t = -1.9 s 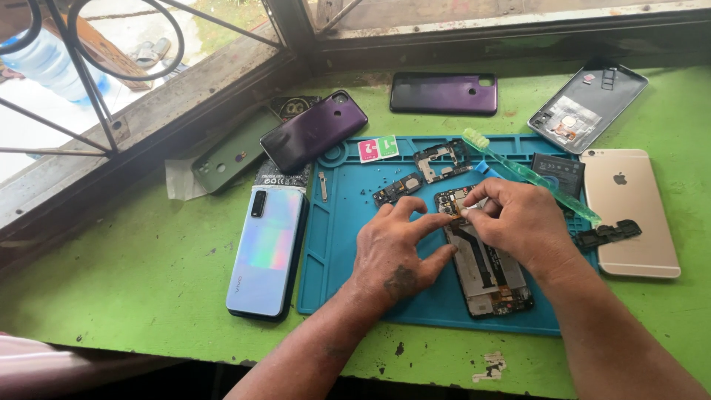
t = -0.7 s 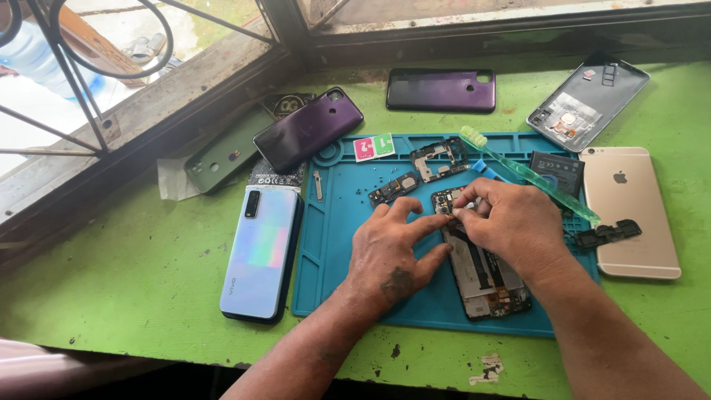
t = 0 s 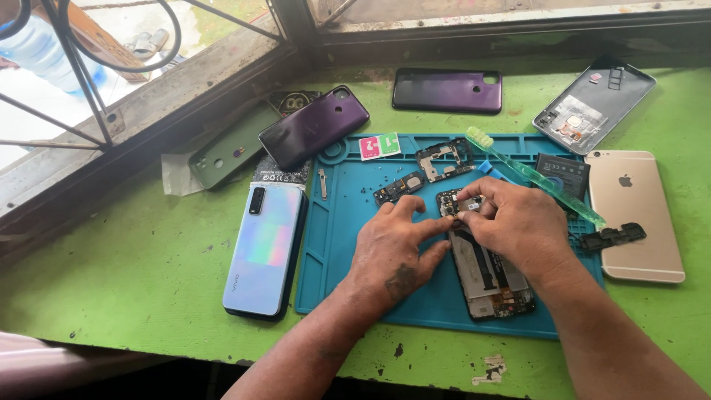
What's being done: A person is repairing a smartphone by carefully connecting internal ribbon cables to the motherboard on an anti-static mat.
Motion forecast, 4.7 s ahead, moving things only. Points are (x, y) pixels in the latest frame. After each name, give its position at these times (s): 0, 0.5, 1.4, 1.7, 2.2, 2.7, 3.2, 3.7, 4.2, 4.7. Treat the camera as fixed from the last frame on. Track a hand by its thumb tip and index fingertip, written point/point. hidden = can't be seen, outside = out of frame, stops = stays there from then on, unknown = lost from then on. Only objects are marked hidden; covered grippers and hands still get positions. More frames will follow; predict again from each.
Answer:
left hand: (444, 240)/(452, 221) (442, 240)/(450, 221) (443, 240)/(450, 221) (444, 241)/(451, 221) (431, 228)/(439, 219) (435, 233)/(437, 225) (437, 236)/(450, 218) (436, 237)/(449, 216) (438, 238)/(451, 217) (432, 234)/(453, 221)

